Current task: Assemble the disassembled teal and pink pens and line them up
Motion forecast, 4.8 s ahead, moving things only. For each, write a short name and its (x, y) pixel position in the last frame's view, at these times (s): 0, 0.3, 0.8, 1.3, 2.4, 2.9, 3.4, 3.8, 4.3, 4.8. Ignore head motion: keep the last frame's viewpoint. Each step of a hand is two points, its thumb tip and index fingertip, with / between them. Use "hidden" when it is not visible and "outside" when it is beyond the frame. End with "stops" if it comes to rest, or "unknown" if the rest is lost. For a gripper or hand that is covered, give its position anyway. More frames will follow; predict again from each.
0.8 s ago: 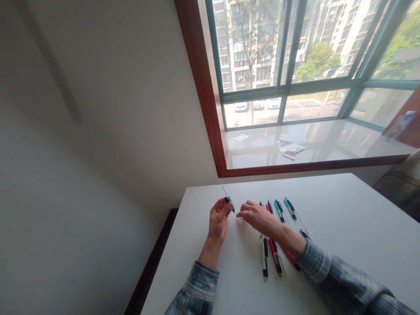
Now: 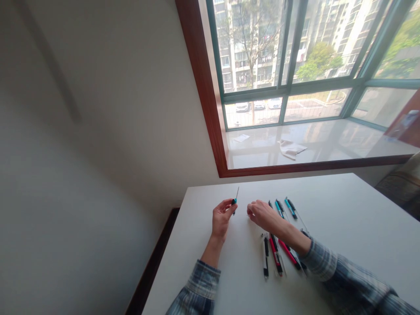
teal pen barrel: (234, 203) (237, 206) (240, 208) stops
black grip section of teal pen: (233, 202) (235, 206) (238, 208) (239, 208) (240, 208) (241, 209) (243, 208) (253, 187) (257, 186) (253, 192)
left hand: (238, 205)/(235, 200) (239, 208)/(237, 204) (242, 211)/(240, 207) (243, 211)/(242, 207) (245, 212)/(244, 208) (246, 212)/(244, 208) (247, 212)/(246, 208) (245, 213)/(243, 209) stops
right hand: (252, 213)/(250, 216) (251, 195)/(248, 193) (251, 195)/(250, 193) (248, 200)/(246, 195) (246, 204)/(245, 206) (246, 206)/(246, 208) (244, 210)/(243, 208) (255, 188)/(253, 184) (256, 188)/(256, 185) (254, 192)/(251, 190)

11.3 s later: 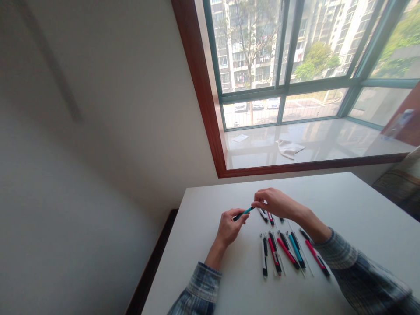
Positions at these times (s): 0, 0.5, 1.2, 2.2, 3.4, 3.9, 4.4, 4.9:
teal pen barrel: (246, 212) (246, 212) (246, 208) (248, 203) (234, 204) (234, 211) stops
black grip section of teal pen: (252, 208) (253, 208) (235, 205) (231, 196) (228, 197) (228, 202) stops
left hand: (248, 214)/(250, 215) (249, 214)/(251, 214) (241, 208)/(232, 195) (237, 200)/(226, 193) (229, 210)/(229, 207) (228, 212)/(229, 210) stops
right hand: (252, 206)/(260, 207) (253, 202)/(263, 209) (252, 215)/(256, 216) (243, 217)/(248, 217) (251, 205)/(252, 209) (261, 198)/(262, 200) (264, 200)/(264, 201) (268, 203)/(264, 201)

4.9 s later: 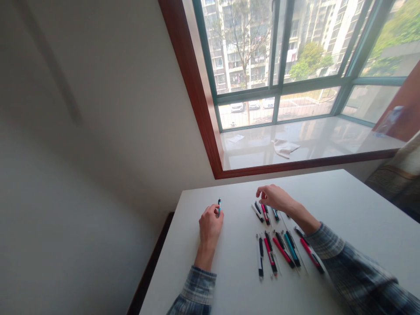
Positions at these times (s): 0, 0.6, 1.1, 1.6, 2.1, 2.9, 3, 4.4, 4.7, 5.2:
black grip section of white pen: (258, 207) (258, 207) (258, 207) (258, 207) (257, 207) (238, 206) stops
left hand: (219, 212)/(221, 209) (223, 208)/(224, 205) (224, 209)/(227, 206) (225, 209)/(228, 206) (226, 209)/(229, 206) (241, 211)/(239, 210) (239, 212)/(238, 211) (237, 211)/(237, 209) stops
right hand: (262, 201)/(258, 199) (264, 208)/(250, 201) (263, 212)/(249, 203) (262, 212)/(250, 202) (262, 214)/(250, 203) (243, 214)/(232, 203) (250, 201)/(243, 197) (242, 205)/(241, 202) stops

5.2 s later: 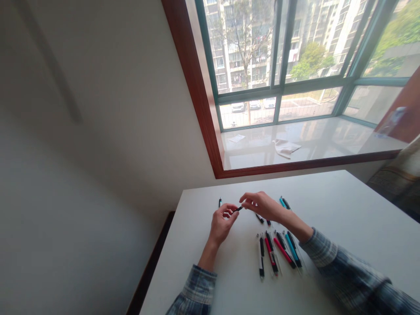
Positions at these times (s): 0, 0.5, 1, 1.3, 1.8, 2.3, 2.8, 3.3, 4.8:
black grip section of white pen: (239, 209) (238, 209) (236, 209) (236, 211) (235, 213) (234, 213) (234, 212) (232, 205) (230, 205)
white pen barrel: (259, 217) (259, 217) (259, 217) (259, 217) (259, 217) (259, 217) (257, 215) (242, 212) (234, 214)
left hand: (239, 211)/(239, 210) (239, 211)/(239, 210) (236, 208)/(233, 202) stops
right hand: (244, 205)/(241, 204) (243, 209)/(245, 210) (239, 214)/(242, 216) (248, 214)/(245, 209) (268, 225)/(253, 201) (266, 226)/(250, 201) (264, 226)/(245, 204) (247, 227)/(231, 195) (264, 218)/(262, 216)

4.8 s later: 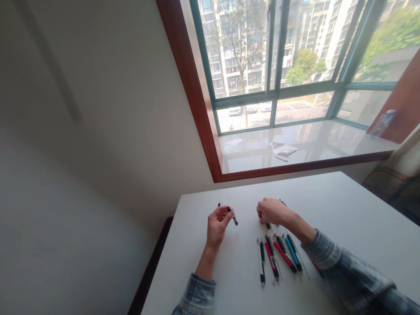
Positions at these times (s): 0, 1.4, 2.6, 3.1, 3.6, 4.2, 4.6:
black grip section of white pen: (229, 209) (237, 214) (238, 214) (238, 214) (237, 213) (238, 211) (236, 210)
white pen barrel: (234, 218) (236, 217) (240, 217) (240, 216) (239, 216) (240, 212) (239, 211)
thin ink refill: hidden hidden hidden hidden (257, 210) (249, 213) (249, 215)
left hand: (234, 211)/(232, 209) (241, 215)/(241, 212) (242, 217)/(242, 216) (242, 217)/(241, 215) (241, 216)/(241, 214) (242, 213)/(241, 212) (241, 212)/(240, 210)
right hand: (263, 221)/(262, 220) (242, 213)/(239, 214) (259, 207)/(254, 206) (262, 206)/(256, 204) (257, 206)/(254, 204) (254, 213)/(249, 209) (257, 215)/(255, 216)

